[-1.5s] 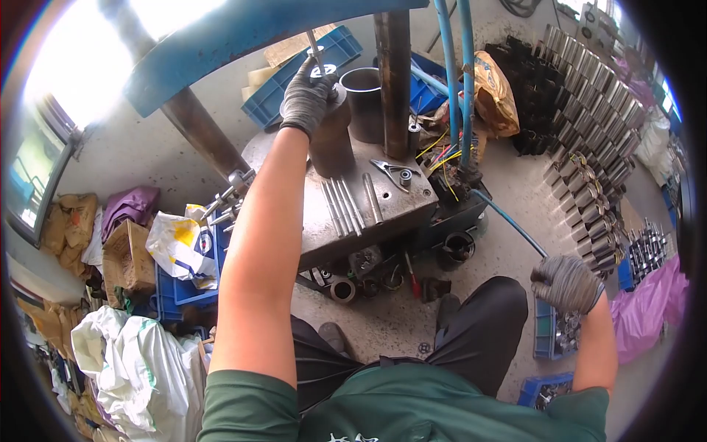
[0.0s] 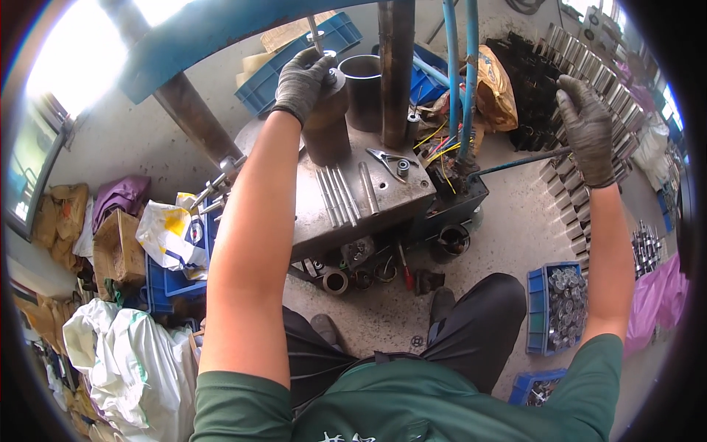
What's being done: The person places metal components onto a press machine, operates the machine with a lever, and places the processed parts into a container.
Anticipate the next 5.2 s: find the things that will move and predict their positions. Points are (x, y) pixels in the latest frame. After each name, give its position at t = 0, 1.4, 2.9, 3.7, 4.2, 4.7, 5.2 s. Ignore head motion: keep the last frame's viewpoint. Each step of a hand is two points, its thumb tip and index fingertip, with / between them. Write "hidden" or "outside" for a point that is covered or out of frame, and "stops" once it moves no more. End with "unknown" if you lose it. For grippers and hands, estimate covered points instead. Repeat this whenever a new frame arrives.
blue press lever with ball knob: (530, 159) (525, 199) (532, 210) stops
metal rotor with shaft: (324, 57) (323, 55) (415, 305) hidden hidden hidden hidden
left hand: (334, 56)/(331, 54) (335, 62)/(329, 58) (399, 309)/(422, 283) (212, 185)/(217, 174) (208, 202)/(213, 187) (231, 192)/(232, 189) (303, 217)/(307, 216)
right hand: (561, 94)/(559, 79) (562, 192)/(560, 176) (412, 279)/(397, 284) (543, 369)/(538, 368) (546, 344)/(544, 343) (479, 234)/(476, 221) (404, 173)/(404, 161)

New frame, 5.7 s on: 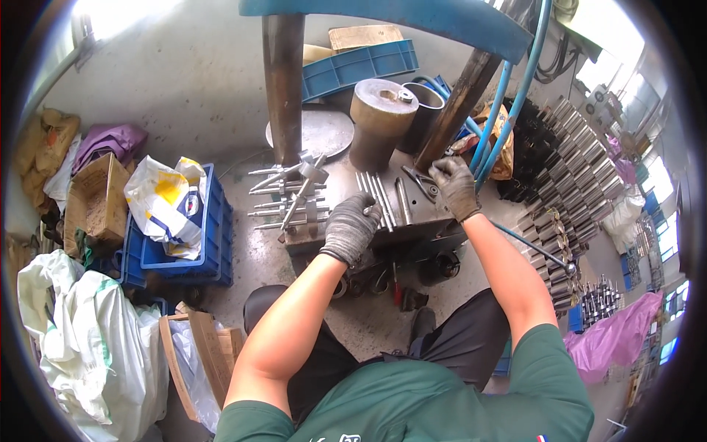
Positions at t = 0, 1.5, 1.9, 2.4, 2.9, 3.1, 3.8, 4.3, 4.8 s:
blue press lever with ball knob: (532, 245) (532, 245) (532, 245) (532, 245) (532, 245) (532, 245) (512, 256) (515, 256) (527, 243)
metal rotor with shaft: hidden (356, 179) (397, 70) (389, 67) (389, 68) (392, 69) (396, 71) stops
left hand: (378, 207)/(369, 205) (380, 199)/(370, 180) (408, 78)/(402, 59) (399, 78)/(395, 58) (399, 81)/(392, 60) (405, 80)/(395, 62) (411, 84)/(401, 64) (410, 84)/(403, 65) (413, 79)/(405, 70)
right hand: (431, 170)/(436, 169) (437, 222)/(434, 209) (425, 225)/(418, 215) (421, 232)/(417, 223) (466, 245)/(463, 227) (527, 252)/(532, 229) (524, 306)/(524, 299) (528, 302)/(524, 292) (549, 256)/(547, 240)

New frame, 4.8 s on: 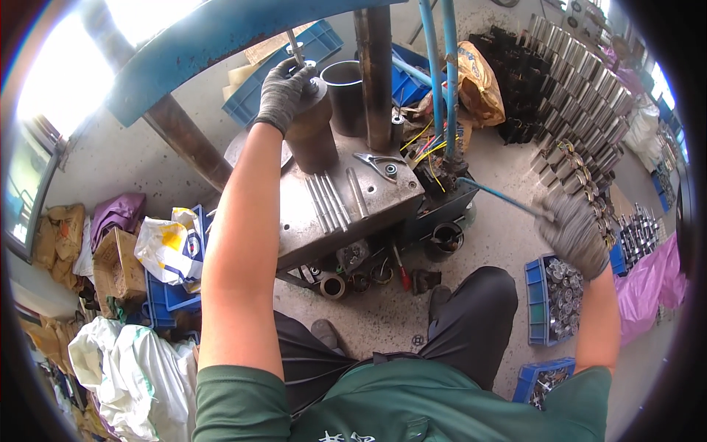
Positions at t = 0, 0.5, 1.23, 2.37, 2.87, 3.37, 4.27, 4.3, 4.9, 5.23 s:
blue press lever with ball knob: (515, 203) (519, 162) (505, 212) (501, 182) stops
metal rotor with shaft: (300, 62) (300, 63) (303, 65) (325, 56) (371, 72) (424, 245) (531, 318) (531, 325) (552, 394) (557, 391)
left hand: (315, 66)/(309, 60) (315, 65)/(309, 60) (317, 65)/(311, 63) (339, 70)/(324, 60) (368, 116)/(351, 98) (431, 285)/(416, 264) (368, 293)/(373, 280) (369, 295)/(375, 283) (366, 305)/(371, 296) (370, 303)/(374, 295)
right hand: (543, 217)/(537, 196) (547, 105)/(546, 88) (535, 262)/(529, 251) unknown

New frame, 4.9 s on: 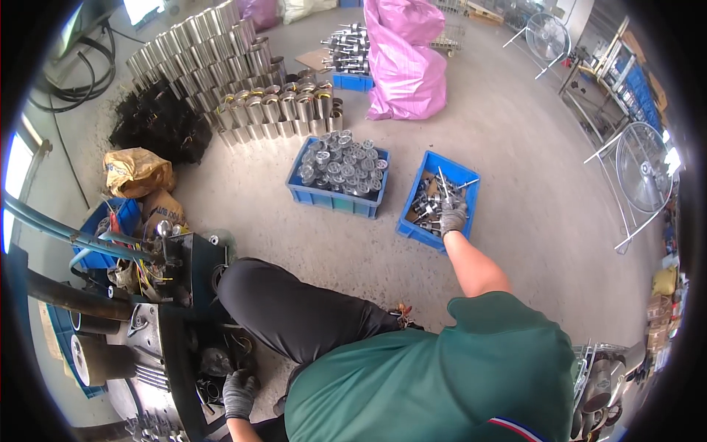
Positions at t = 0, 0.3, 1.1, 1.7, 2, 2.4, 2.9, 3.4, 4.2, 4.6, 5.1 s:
left hand: (251, 379)/(246, 372) (251, 376)/(247, 369) (248, 354)/(248, 347) outside outside outside outside outside (389, 408)/(390, 408) (399, 394)/(401, 393) (400, 397)/(402, 396)
right hand: (446, 197)/(455, 192) (421, 255)/(422, 253) (435, 350)/(435, 346) (301, 199)/(304, 199) (213, 270)/(217, 269) (215, 277)/(217, 276) (224, 251)/(228, 250) (217, 266)/(223, 260) (224, 374)/(228, 369) (224, 376)/(228, 370) (223, 379)/(227, 374)

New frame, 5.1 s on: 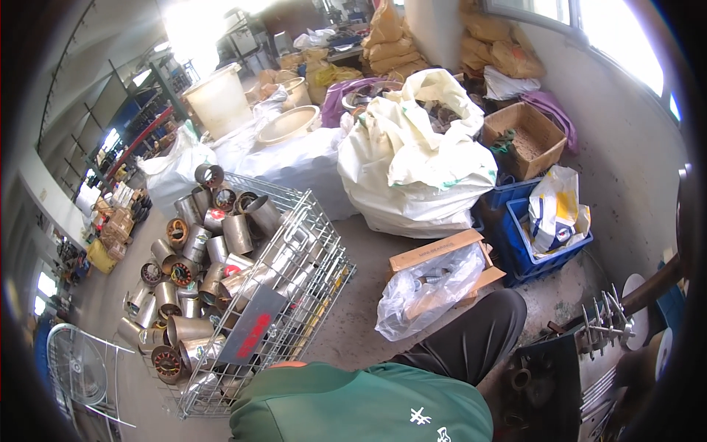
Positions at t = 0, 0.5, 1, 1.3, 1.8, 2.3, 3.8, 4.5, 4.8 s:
metal rotor with shaft: (613, 329) (613, 329) (613, 329) (613, 329) (613, 329) (613, 329) (620, 320) (589, 403) (584, 405)
clear plastic liner bag: (429, 291) (429, 291) (429, 291) (429, 291) (434, 287) (419, 274) hidden hidden (510, 293)
left hand: (366, 375)/(365, 372) (367, 376)/(365, 374) (366, 372)/(364, 369) (370, 326)/(366, 325) (440, 272)/(436, 264) (405, 284)/(408, 278) (626, 324)/(623, 331) (601, 398)/(603, 397) (583, 412)/(595, 400)
right hand: (534, 390)/(530, 390) (536, 389)/(533, 389) (535, 434)/(532, 433) outside outside outside (595, 418)/(599, 415) (601, 416)/(598, 415) (601, 412)/(603, 411)

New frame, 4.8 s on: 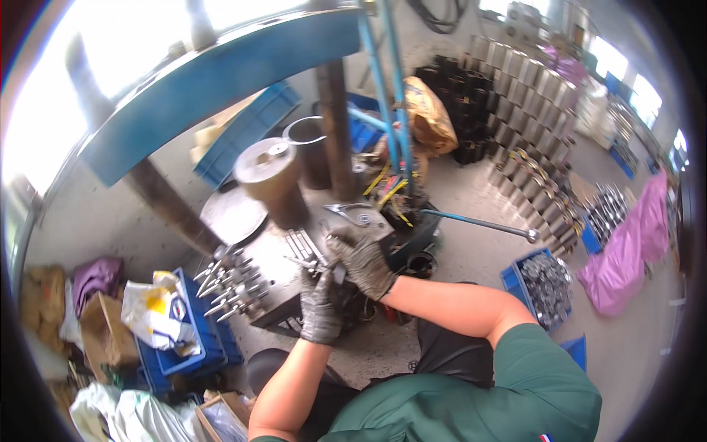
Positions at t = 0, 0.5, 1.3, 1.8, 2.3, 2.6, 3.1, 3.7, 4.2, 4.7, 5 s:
blue press lever with ball knob: (482, 223) (482, 223) (482, 223) (482, 223) (482, 223) (463, 216) (469, 225) (471, 234) (470, 231) (473, 197) (468, 181)
metal rotor with shaft: (325, 270) (326, 271) (304, 260) (256, 128) (262, 128) (262, 127) (266, 127) stops
left hand: (330, 274)/(317, 256) (318, 265)/(328, 259) (316, 266)/(304, 245) (271, 131)/(262, 125) (277, 130)/(265, 121) (277, 129)/(266, 119) (281, 130)/(268, 117) (284, 129)/(271, 115) (282, 129)/(271, 117) (281, 128)/(277, 126) (281, 127)/(276, 125)
right hand: (329, 243)/(329, 238) (282, 147)/(284, 140) (305, 193)/(308, 182) (349, 281)/(346, 270) (386, 270)/(379, 248) (476, 238)/(471, 213) (492, 255)/(489, 243) (496, 274)/(494, 264) (497, 271)/(492, 259) (501, 156)/(498, 141) (487, 125)/(483, 112)

